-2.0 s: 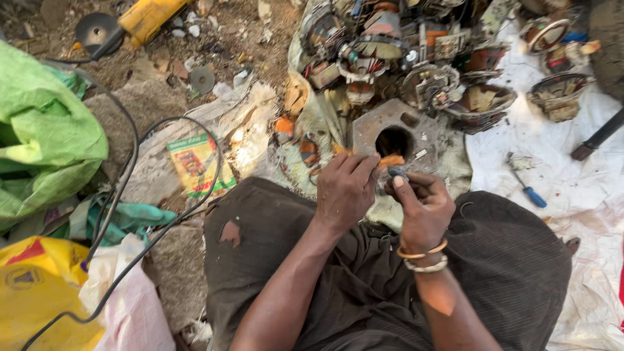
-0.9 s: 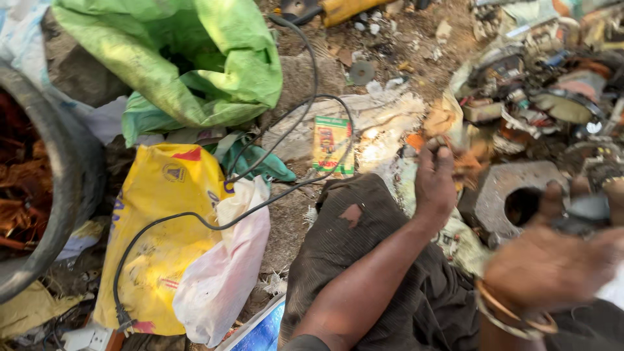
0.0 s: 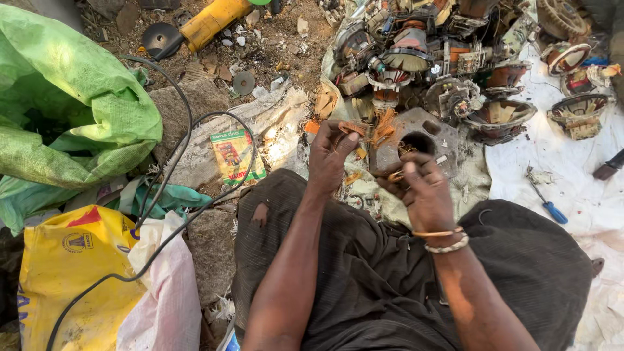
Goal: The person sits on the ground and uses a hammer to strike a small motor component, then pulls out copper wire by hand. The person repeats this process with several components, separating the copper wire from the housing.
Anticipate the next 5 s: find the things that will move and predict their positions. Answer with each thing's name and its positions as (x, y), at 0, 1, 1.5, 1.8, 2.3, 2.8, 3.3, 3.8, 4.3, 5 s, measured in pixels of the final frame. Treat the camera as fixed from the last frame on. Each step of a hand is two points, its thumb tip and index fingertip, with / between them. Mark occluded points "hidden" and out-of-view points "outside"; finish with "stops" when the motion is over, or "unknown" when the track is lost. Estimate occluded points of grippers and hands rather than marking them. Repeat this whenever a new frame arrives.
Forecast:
metal hammer: hidden hidden hidden (413, 209) (413, 209) (413, 209) (413, 209) (413, 209) (413, 209) (406, 188)
copper wire bundle: (375, 135) (302, 179) hidden hidden hidden hidden hidden hidden hidden hidden
copper-wound core segment: (320, 160) (320, 160) (320, 160) (320, 160) (320, 160) (319, 160) (321, 156) (348, 153) (387, 152) (382, 154)
copper-wound core segment: (311, 128) (311, 128) (311, 128) (297, 128) hidden hidden hidden hidden hidden hidden
left hand: (356, 134)/(353, 126) (314, 167)/(315, 174) (113, 238)/(94, 234) (319, 148)/(321, 140) (314, 134)/(311, 132) (310, 122)/(308, 125) (313, 108)/(314, 112) (303, 109)/(302, 112) (365, 160)/(363, 152) (360, 163)/(359, 156)
right hand: (404, 164)/(399, 155) (398, 258)/(375, 200) (422, 223)/(406, 212) (432, 239)/(422, 228) (413, 214)/(408, 205) (305, 162)/(314, 144) (310, 145)/(313, 134) (341, 156)/(343, 149) (390, 147)/(389, 141) (402, 194)/(414, 175)

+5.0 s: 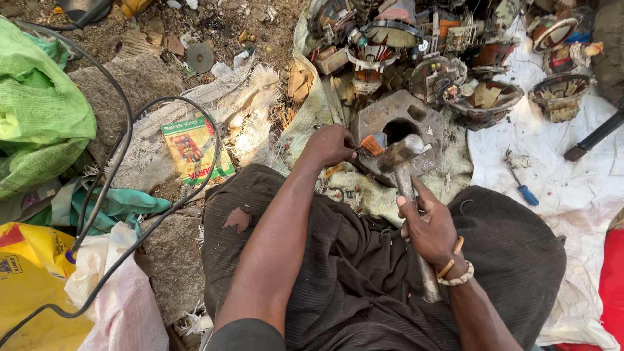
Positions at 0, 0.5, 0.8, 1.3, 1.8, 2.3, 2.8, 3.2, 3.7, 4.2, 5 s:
metal hammer: (409, 195) (417, 175) (390, 182) (418, 189) (414, 237) (414, 237) (414, 237) (414, 237) (414, 237) (414, 237) hidden
copper-wound core segment: (373, 143) (375, 148) (366, 146) (373, 143) (372, 146) (365, 148) (376, 144) (378, 140) (395, 139) (403, 138) (409, 141)
left hand: (353, 157)/(351, 147) (352, 157)/(351, 150) (350, 155)/(353, 146) (364, 166)/(350, 140) (354, 158)/(355, 149) (351, 152)/(351, 154) (370, 148)/(358, 135) (369, 143)/(362, 130) (369, 133)/(372, 132) (372, 152)/(369, 149) (376, 145)/(370, 146)
right hand: (402, 200)/(413, 176) (413, 182)/(431, 149) (386, 173)/(400, 142) (420, 195)/(423, 172) (380, 173)/(382, 145) (379, 156)/(379, 148) (433, 138)/(437, 104) (378, 130)/(396, 96) (416, 147)/(403, 146) (423, 146)/(416, 143) (424, 143)/(422, 134)

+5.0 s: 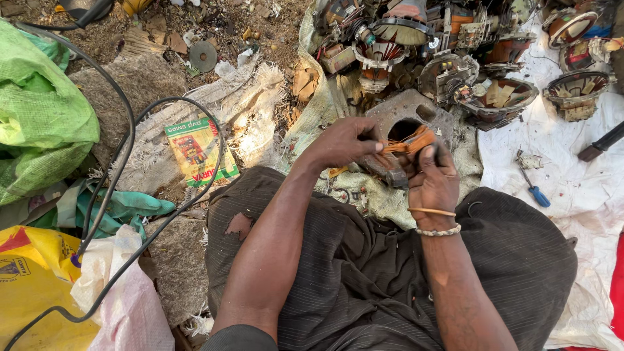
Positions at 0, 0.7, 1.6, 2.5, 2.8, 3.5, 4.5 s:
metal hammer: hidden hidden (411, 207) (401, 156) (431, 198) (435, 173) (432, 206)
copper-wound core segment: (414, 143) (393, 145) (373, 143) (371, 150) (377, 151) (374, 147) (375, 143)
left hand: (381, 149)/(375, 149) (390, 132)/(389, 128) (344, 146)/(354, 134) (350, 141)/(352, 129) (363, 153)/(356, 134) (382, 166)/(386, 132) (362, 149)/(353, 141)
right hand: (430, 147)/(428, 137) (406, 149)/(403, 138) (405, 210)/(406, 218) (397, 169)/(415, 166) (423, 199)/(426, 214) (380, 164)/(389, 158) (423, 208)/(415, 208)

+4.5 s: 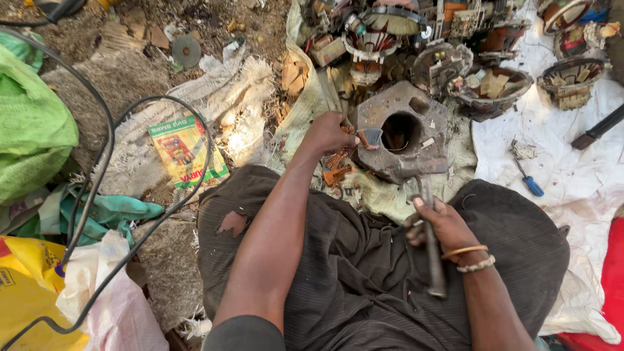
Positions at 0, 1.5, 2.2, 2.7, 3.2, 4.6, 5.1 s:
metal hammer: (426, 200) (419, 197) (435, 172) stops
copper-wound core segment: (368, 137) (366, 144) (374, 150) (406, 192) (412, 193) (400, 177) (397, 163)
left hand: (354, 144)/(345, 136) (361, 145)/(358, 133) (376, 138)/(382, 126) (360, 132)/(361, 121) (361, 134)/(362, 125) (396, 151)/(397, 123) (397, 152)/(402, 143)
right hand: (417, 203)/(409, 202) (410, 184)/(427, 166) (406, 158)/(402, 161) (392, 191)/(398, 179) (403, 197)/(408, 177) (388, 184)/(406, 161) (388, 187)/(400, 179)

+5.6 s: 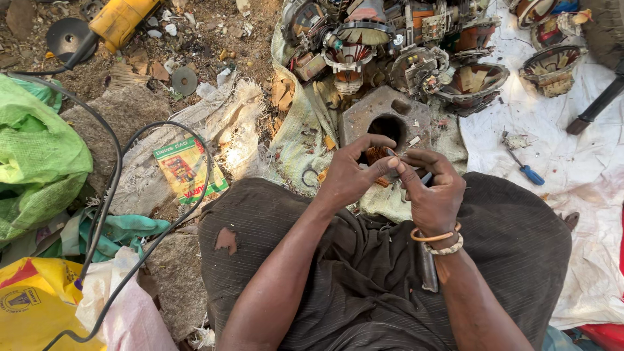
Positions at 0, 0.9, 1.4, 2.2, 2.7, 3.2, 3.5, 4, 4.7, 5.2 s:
copper-wound core segment: (390, 160) (385, 167) (364, 171) (366, 136) (377, 152) (375, 162) (401, 144) (391, 154) (377, 148) (376, 148)
left hand: (388, 160)/(389, 147) (387, 180)/(386, 157) (368, 181)/(376, 165) (368, 141)/(360, 121) (371, 145)/(373, 133) (370, 169)/(364, 116) (385, 164)/(385, 154) (381, 161)/(378, 146) (365, 142)/(369, 140) (365, 145)/(363, 141)
right hand: (398, 166)/(410, 152) (396, 176)/(399, 171) (396, 163)/(391, 163) (397, 135)/(399, 133) (377, 167)/(389, 148) (381, 160)/(382, 145) (417, 144)/(416, 136) (396, 161)/(405, 139) (388, 164)/(393, 153) (384, 146)/(391, 134)

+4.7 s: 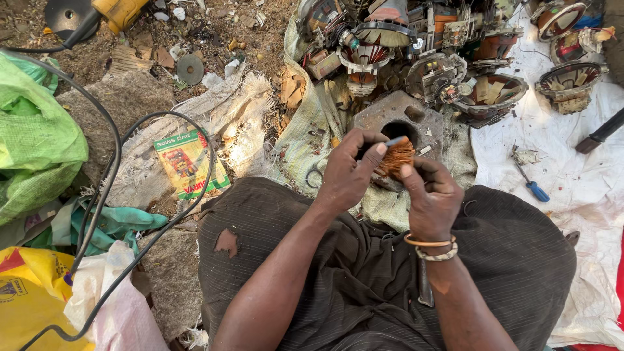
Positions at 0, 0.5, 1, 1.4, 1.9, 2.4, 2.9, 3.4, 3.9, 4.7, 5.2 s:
metal hammer: (424, 273) (424, 273) (424, 273) (424, 273) (420, 216) (407, 182) (420, 211) (432, 255) stops
copper-wound core segment: (395, 154) (394, 154) (392, 152) (390, 156) (360, 146) (361, 149) (359, 144) (408, 169) (413, 170) (419, 163) (407, 156)
left hand: (384, 147)/(386, 145) (384, 150)/(382, 145) (384, 153)/(380, 145) (380, 172)/(375, 156) (354, 155)/(349, 147) (342, 154)/(341, 136) (359, 150)/(355, 141) (400, 172)/(396, 167) (410, 173)/(411, 163) (410, 174)/(408, 160) (400, 170)/(397, 158)
right hand: (404, 171)/(409, 160) (403, 153)/(411, 140) (405, 154)/(407, 144) (412, 151)/(415, 140) (416, 197)/(420, 191) (391, 187)/(410, 151) (416, 203)/(416, 188) (413, 176)/(415, 163) (427, 172)/(420, 166) (416, 173)/(419, 160) (421, 155)/(423, 146)

